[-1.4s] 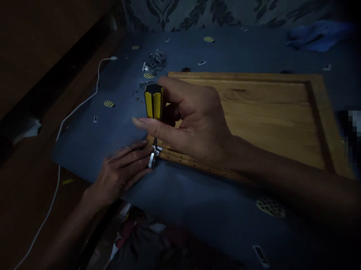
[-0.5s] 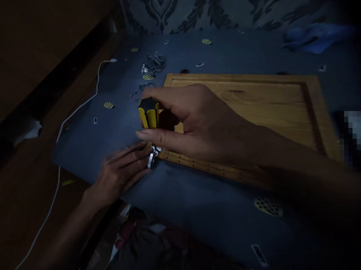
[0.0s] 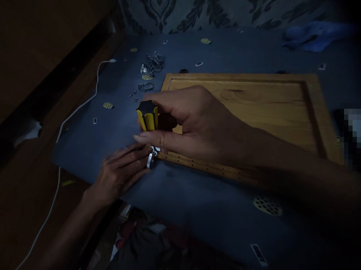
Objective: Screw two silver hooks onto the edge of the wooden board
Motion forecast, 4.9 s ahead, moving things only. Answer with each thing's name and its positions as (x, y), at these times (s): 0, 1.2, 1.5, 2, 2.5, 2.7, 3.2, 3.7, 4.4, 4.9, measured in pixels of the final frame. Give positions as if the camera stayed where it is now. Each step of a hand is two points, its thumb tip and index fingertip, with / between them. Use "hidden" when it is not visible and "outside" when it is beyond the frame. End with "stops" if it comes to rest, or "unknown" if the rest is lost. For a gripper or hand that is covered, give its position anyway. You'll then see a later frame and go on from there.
yellow and black screwdriver: (149, 124) (145, 124) (156, 100) (156, 113) (153, 118) (148, 125) (145, 124) (151, 122) (155, 118) (150, 118)
right hand: (129, 134)/(153, 137) (133, 136)/(152, 135) (130, 115)/(146, 114) (136, 124)/(146, 124) (135, 130)/(145, 128) (129, 139)/(147, 132) (136, 135)/(132, 133) (131, 132)/(148, 132) (131, 128)/(151, 128) (135, 130)/(142, 126)

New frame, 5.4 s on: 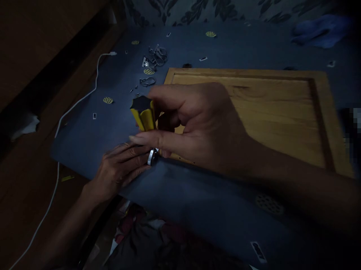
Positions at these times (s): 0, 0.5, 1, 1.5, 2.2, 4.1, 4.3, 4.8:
yellow and black screwdriver: (146, 122) (169, 97) (163, 112) (164, 109) (150, 117) (144, 129) (143, 126) (164, 89)
right hand: (124, 134)/(148, 135) (140, 103)/(166, 113) (132, 117)/(160, 124) (130, 121)/(159, 124) (127, 128)/(148, 128) (135, 136)/(148, 140) (131, 139)/(147, 143) (136, 103)/(144, 106)

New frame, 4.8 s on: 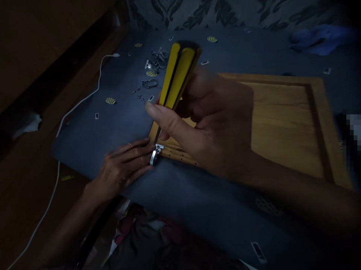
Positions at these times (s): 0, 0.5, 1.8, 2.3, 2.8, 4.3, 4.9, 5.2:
yellow and black screwdriver: (172, 92) (167, 111) (173, 93) (169, 112) (155, 121) (164, 114) (149, 126) (153, 121)
right hand: (144, 105)/(151, 107) (145, 119)/(156, 126) (134, 108)/(153, 112) (150, 122)/(165, 129) (141, 132)/(148, 127) (150, 124)/(166, 131) (143, 134)/(148, 137) (139, 127)/(155, 133)

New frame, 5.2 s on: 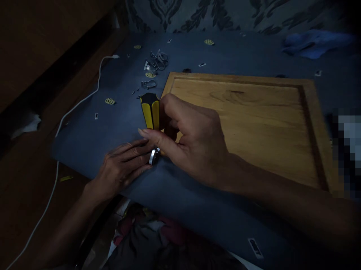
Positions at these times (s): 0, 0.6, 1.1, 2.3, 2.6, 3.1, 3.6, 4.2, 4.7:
yellow and black screwdriver: (152, 120) (166, 106) (159, 115) (168, 108) (166, 111) (153, 129) (158, 118) (160, 121) (149, 128)
right hand: (139, 126)/(155, 131) (145, 112)/(164, 120) (143, 125)/(159, 128) (142, 114)/(157, 124) (144, 119)/(155, 126) (140, 137)/(144, 136) (143, 130)/(149, 130) (143, 131)/(148, 130) (139, 140)/(144, 143)

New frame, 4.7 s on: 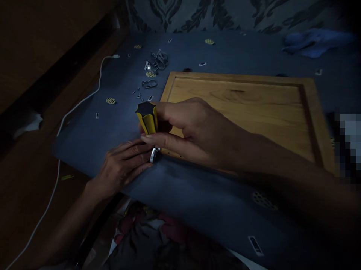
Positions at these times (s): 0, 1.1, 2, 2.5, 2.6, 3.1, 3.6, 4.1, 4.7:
yellow and black screwdriver: (149, 126) (179, 111) (161, 121) (159, 124) (159, 123) (147, 123) (149, 119) (176, 115) (169, 119)
right hand: (140, 137)/(145, 141) (157, 115)/(167, 123) (144, 131)/(153, 134) (146, 132)/(151, 134) (146, 132)/(152, 135) (134, 134)/(152, 139) (132, 126)/(154, 134) (153, 122)/(169, 131) (148, 125)/(161, 132)

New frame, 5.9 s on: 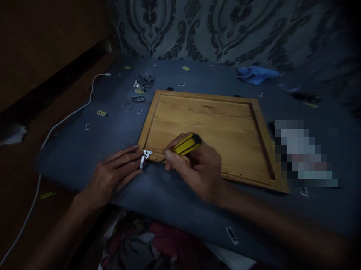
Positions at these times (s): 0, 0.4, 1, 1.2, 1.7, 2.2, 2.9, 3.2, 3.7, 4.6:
yellow and black screwdriver: (182, 149) (164, 177) (143, 194) (146, 200) (172, 188) (172, 139) (165, 142) (164, 136) (158, 140) (177, 135)
left hand: (139, 170)/(144, 164) (130, 173)/(143, 166) (134, 175)/(141, 164) (137, 175)/(142, 164) (138, 169)/(144, 161) (140, 167)/(144, 162) (140, 167)/(144, 161) (138, 167)/(144, 163) (134, 168)/(145, 162) (138, 168)/(144, 163)
right hand: (160, 152)/(168, 157) (149, 181)/(151, 174) (133, 199)/(140, 185) (138, 205)/(141, 189) (162, 190)/(157, 188) (160, 142)/(153, 147) (150, 149)/(147, 147) (150, 143)/(144, 145) (140, 147)/(141, 146) (164, 134)/(164, 140)

